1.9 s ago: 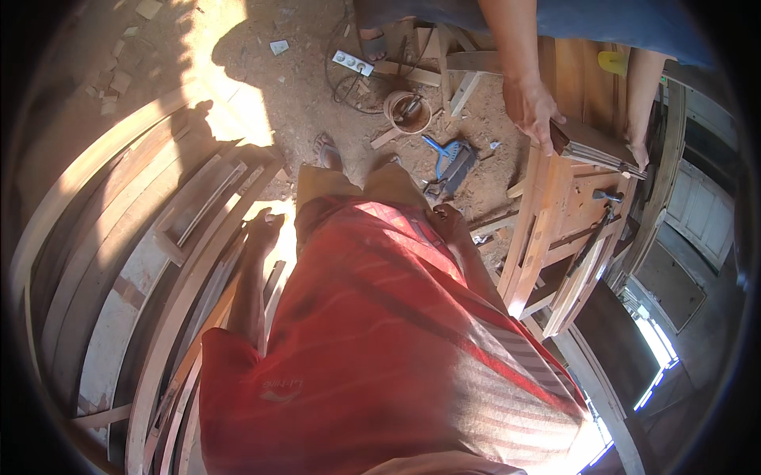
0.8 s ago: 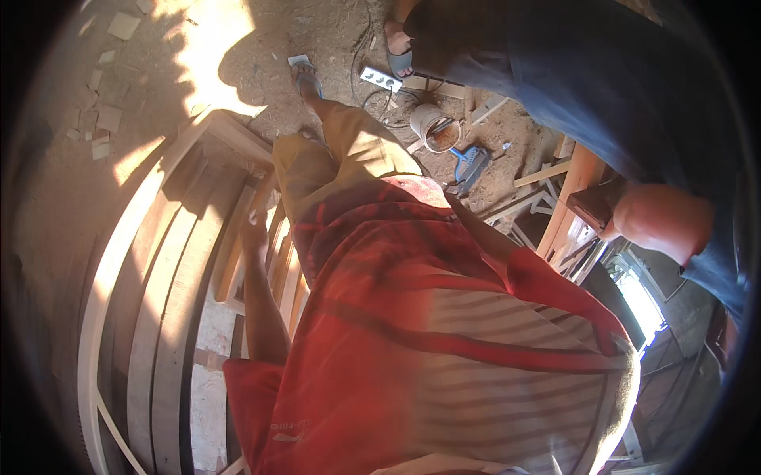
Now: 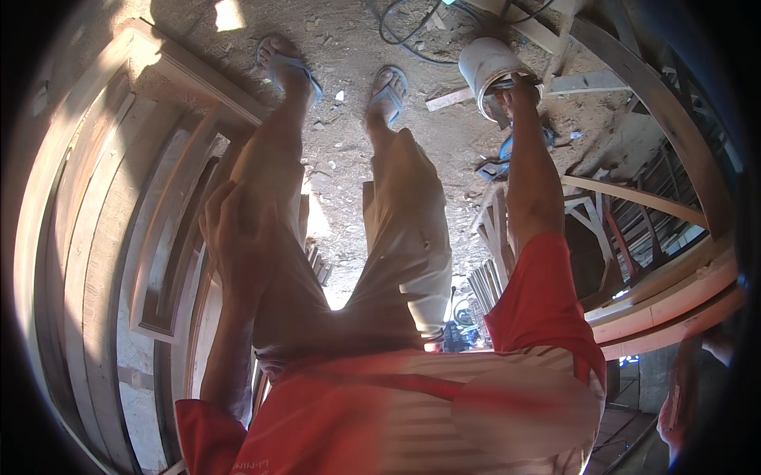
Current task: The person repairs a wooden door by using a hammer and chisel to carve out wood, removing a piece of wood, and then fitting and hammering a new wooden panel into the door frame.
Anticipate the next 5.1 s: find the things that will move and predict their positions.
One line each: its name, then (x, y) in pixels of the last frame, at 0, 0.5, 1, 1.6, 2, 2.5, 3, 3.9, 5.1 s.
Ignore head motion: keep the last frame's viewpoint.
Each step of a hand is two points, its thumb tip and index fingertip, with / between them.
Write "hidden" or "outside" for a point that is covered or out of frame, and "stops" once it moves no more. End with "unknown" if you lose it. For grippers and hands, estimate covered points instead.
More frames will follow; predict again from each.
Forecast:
dark metal pincers: (509, 83) (548, 168) (424, 305) (519, 376) (614, 357) (677, 338) (673, 358) (660, 370) (643, 319)
left hand: (262, 211)/(238, 187) (322, 213)/(300, 188) (435, 258)/(435, 256) (561, 389)/(560, 371) (621, 366)/(630, 348) (677, 333)/(682, 318) (676, 354)/(678, 343) (681, 375)/(671, 358) unknown
right hand: (509, 72)/(511, 82) (539, 164)/(549, 161) (419, 363)/(445, 342) (507, 402)/(501, 399) (585, 403)/(591, 391) (651, 402)/(653, 396) (654, 413)/(650, 406) (654, 424)/(660, 373) (638, 367)/(644, 335)

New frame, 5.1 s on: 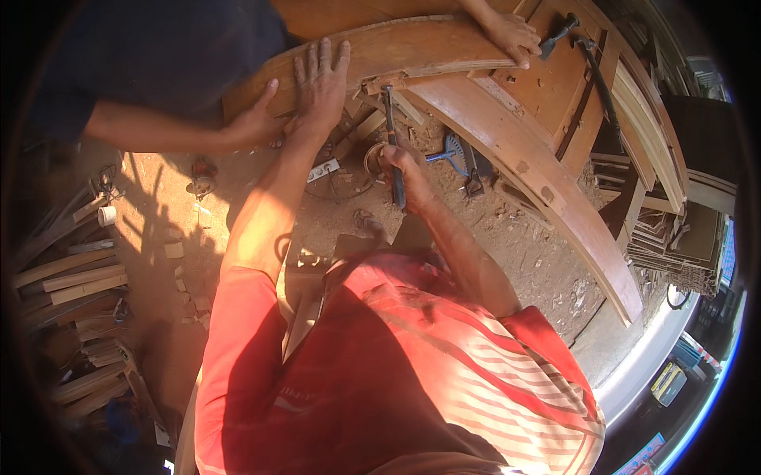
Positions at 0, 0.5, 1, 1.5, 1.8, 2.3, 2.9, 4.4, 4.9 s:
dark metal pincers: (392, 140) (395, 144) (386, 144) (397, 144) (364, 140) (346, 142) (344, 140) (470, 275) (483, 296)
small broken wood piece: (383, 83) (383, 83) (383, 83) (383, 83) (402, 81) (379, 91) (369, 94) (491, 229) (474, 254)
left hand: (329, 81)/(340, 47) (405, 125)/(405, 138) (398, 140)/(395, 150) (403, 135)/(399, 150) (382, 134)/(378, 145) (364, 141)/(362, 145) (361, 139)/(361, 142) (414, 161)/(411, 160) (441, 217)/(437, 217)
right hand: (390, 149)/(384, 145) (389, 161)/(385, 162) (365, 168)/(368, 161) (391, 174)/(389, 155) (342, 164)/(370, 142) (318, 160)/(350, 140) (320, 155)/(347, 136) (455, 292)/(462, 274) (472, 299)/(470, 292)

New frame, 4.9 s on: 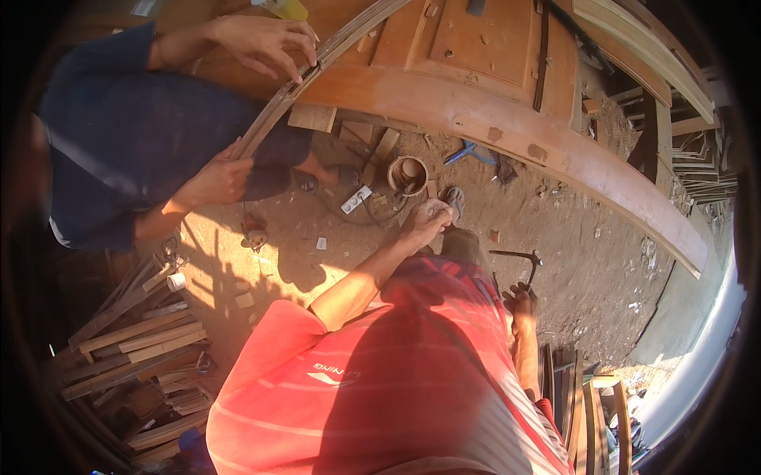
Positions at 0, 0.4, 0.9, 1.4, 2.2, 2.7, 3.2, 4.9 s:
dark metal pincers: (529, 283) (536, 275) (476, 288) (625, 222) (549, 113) (523, 118) (521, 120) (527, 76)
left hand: (449, 211)/(449, 212) (427, 232)/(426, 231) (437, 253)/(453, 257) (611, 220)/(615, 224) (481, 175)/(480, 171) (442, 233)/(441, 236) (442, 252)/(445, 253) (532, 142)/(520, 105)
right hand: (517, 289)/(517, 281) (530, 297)/(531, 282) (495, 308)/(490, 295) (592, 246)/(590, 225) (550, 144)/(550, 128) (534, 149)/(538, 119) (526, 153)/(531, 120) (529, 28)/(533, 9)

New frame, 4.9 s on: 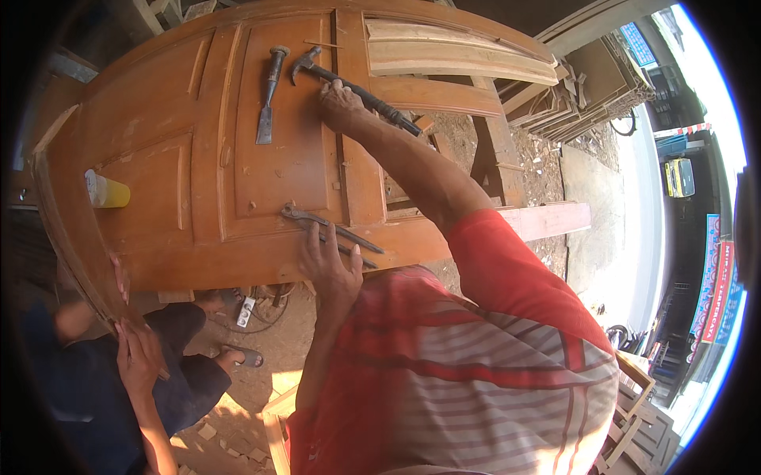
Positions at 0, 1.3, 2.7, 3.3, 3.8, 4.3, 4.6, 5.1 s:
left hand: (357, 251)/(332, 225) (347, 231)/(317, 213) (294, 210)/(283, 195) (306, 203)/(294, 190) (289, 199)/(274, 185) (272, 195)/(261, 185) (268, 194)/(259, 185) (261, 194)/(251, 186)
right hand: (330, 111)/(331, 86) (527, 148)/(539, 139) (430, 211)/(433, 198) (416, 206)/(424, 198) (426, 211)/(436, 201) (438, 225)/(446, 219) stops

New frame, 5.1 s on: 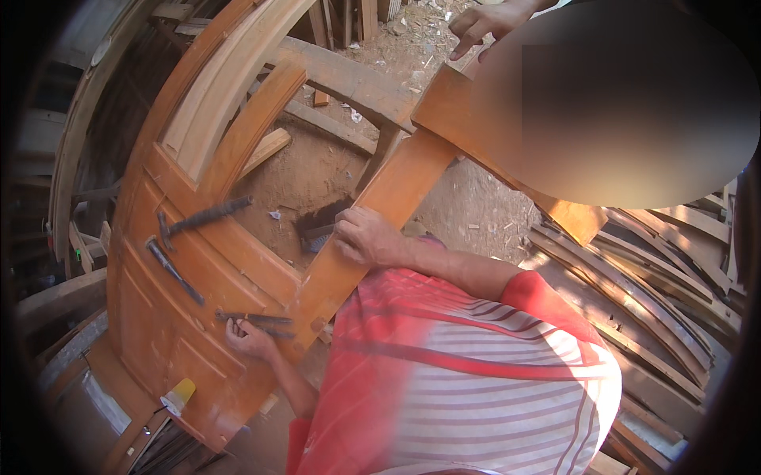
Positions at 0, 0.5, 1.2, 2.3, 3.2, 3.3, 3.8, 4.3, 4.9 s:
varnished wooden board with grooved edge: (499, 148) (499, 148) (499, 148) (499, 148) (422, 146) (421, 142) (420, 152) (409, 159) (414, 152)
left hand: (237, 321)/(230, 320) (237, 321)/(230, 319) (239, 321)/(231, 319) (255, 315)/(227, 316) (289, 313)/(273, 316) (299, 291)/(282, 291) (335, 173)/(314, 162) (350, 179)/(336, 171) (349, 181)/(331, 171)
right hand: (343, 244)/(343, 233) (342, 244)/(344, 234) (344, 242)/(342, 232) (498, 172)/(509, 160) (500, 113)/(506, 102) (496, 112)/(502, 101) (481, 118)/(486, 109) (481, 110)/(494, 100) (499, 99)/(518, 93)

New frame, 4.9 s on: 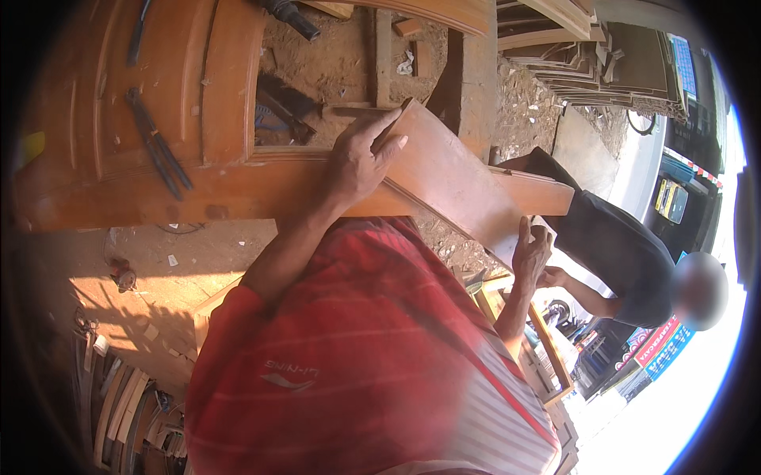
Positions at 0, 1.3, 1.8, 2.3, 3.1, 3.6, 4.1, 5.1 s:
varnished wooden board with grooved edge: (461, 188) (448, 171) (446, 176) (473, 181) (445, 183) (296, 127) (60, 284) (152, 182)
left hand: (402, 140)/(398, 112) (380, 107)/(381, 104) (427, 117)/(420, 114) (454, 119)/(440, 117) (375, 134)/(375, 132) (205, 391)/(197, 262) unknown
right hand: (523, 220)/(532, 230) (551, 213)/(544, 221) (524, 220)/(518, 229) (540, 245)/(523, 237) (533, 226)/(526, 232) (476, 243)/(458, 229) (267, 269)/(278, 253) (165, 38)/(182, 11)

